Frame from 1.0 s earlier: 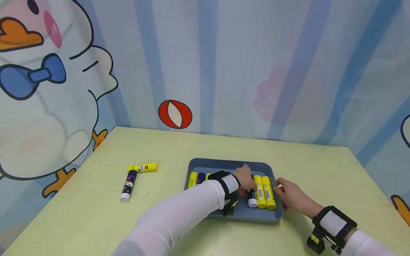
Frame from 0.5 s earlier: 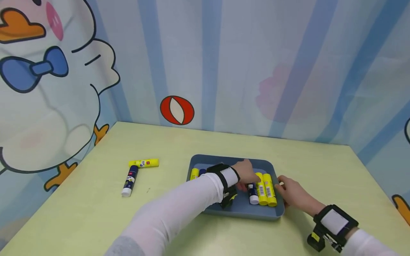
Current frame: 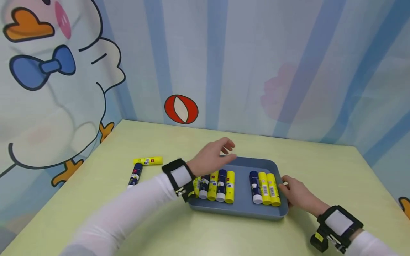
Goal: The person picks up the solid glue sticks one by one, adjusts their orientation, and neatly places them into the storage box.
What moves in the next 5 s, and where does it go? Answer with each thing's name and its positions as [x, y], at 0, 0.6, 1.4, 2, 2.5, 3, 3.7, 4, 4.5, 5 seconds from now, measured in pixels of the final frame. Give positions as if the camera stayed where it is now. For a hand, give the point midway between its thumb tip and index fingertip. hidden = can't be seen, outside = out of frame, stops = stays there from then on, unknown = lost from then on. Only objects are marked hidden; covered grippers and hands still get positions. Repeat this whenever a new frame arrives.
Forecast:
dark blue glue stick with white base: [135, 177] [135, 177] [134, 178] [144, 174] [215, 168] [244, 183] [247, 188] stops
left hand: [232, 151] [142, 155] [140, 173] [152, 170] [215, 162] [241, 166] [246, 178] [246, 171] [247, 166] [211, 149]

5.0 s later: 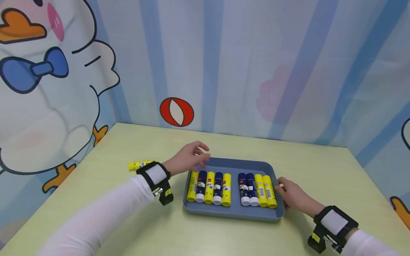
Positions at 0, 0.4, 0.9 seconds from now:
left hand: [208, 152] [164, 145] [154, 151]

